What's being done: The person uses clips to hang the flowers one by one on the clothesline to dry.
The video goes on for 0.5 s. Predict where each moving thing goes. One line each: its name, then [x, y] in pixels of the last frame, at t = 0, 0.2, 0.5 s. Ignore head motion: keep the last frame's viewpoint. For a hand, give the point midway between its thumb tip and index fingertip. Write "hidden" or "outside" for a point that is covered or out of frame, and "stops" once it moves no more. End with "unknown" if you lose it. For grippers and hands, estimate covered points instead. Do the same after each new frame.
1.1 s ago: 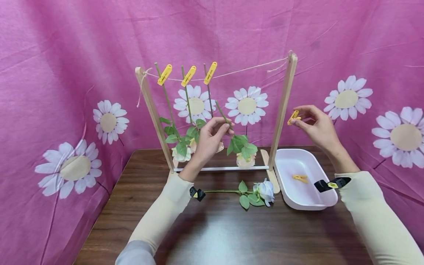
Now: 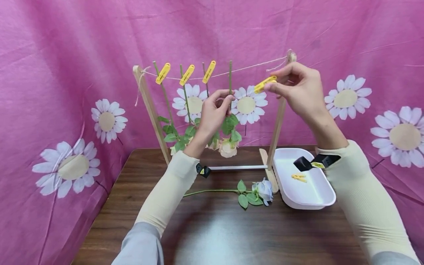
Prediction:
yellow clothespin: [265, 84] [253, 73] [241, 65]
right hand: [273, 79] [262, 66] [249, 57]

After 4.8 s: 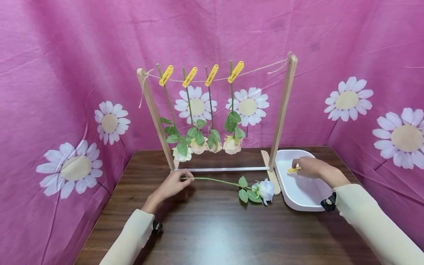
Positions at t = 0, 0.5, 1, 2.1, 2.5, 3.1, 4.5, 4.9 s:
white rose with leafy stem: [239, 185] [237, 181] [236, 177] [241, 147] [244, 130] [253, 119] stops
yellow clothespin: [294, 170] [294, 155] [289, 146] [293, 119] [292, 109] [298, 82] [260, 68] [256, 69]
left hand: [197, 181] [199, 165] [209, 158] [246, 132] [252, 111] [261, 97] [259, 89] [257, 88]
right hand: [303, 172] [300, 157] [296, 145] [298, 113] [297, 104] [307, 75] [271, 53] [266, 55]

